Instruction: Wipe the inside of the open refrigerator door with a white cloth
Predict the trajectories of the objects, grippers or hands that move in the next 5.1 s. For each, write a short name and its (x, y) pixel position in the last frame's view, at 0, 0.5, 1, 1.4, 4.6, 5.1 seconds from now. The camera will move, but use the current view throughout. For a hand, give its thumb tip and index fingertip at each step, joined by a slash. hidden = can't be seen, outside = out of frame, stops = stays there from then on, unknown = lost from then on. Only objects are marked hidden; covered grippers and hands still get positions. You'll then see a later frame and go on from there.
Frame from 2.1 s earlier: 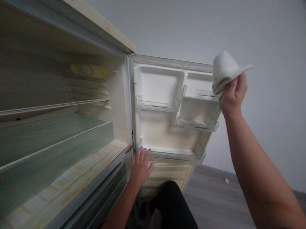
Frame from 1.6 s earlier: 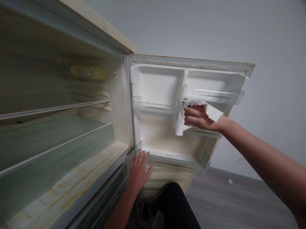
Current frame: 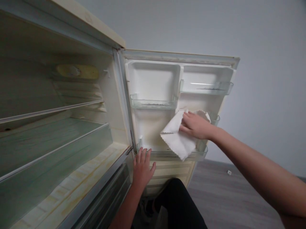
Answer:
white cleaning cloth: (181, 135) (197, 132) (206, 123) (182, 119) (156, 142) (170, 139)
right hand: (179, 126)/(181, 124) (197, 123)/(197, 124) (206, 120)/(202, 117) (175, 130)/(171, 125) (158, 141)/(157, 141) unknown

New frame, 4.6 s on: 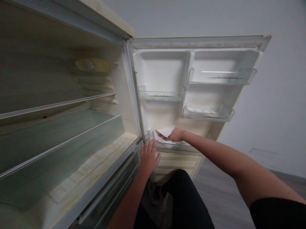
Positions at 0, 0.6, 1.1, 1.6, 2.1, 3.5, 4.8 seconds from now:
white cleaning cloth: (164, 134) (177, 132) (189, 130) (172, 142) (158, 143) (140, 143) (222, 152)
left hand: (158, 152)/(157, 141) (159, 151)/(158, 141) (159, 152)/(158, 141) (159, 152)/(158, 141) (158, 152)/(156, 141) (156, 183)/(157, 181) (165, 147)/(164, 144)

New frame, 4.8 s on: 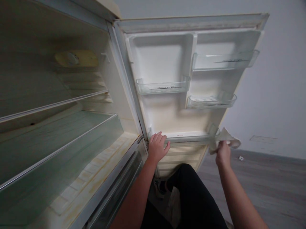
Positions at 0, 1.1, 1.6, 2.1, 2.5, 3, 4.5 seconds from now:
white cleaning cloth: (225, 139) (185, 149) (207, 128) (178, 137) (160, 136) (156, 122) (188, 125)
right hand: (223, 140)/(213, 137) (185, 143)/(180, 139) (207, 134)/(208, 129) (177, 134)/(183, 134) (159, 133)/(156, 136) (154, 121)/(146, 111) (191, 117)/(186, 114)

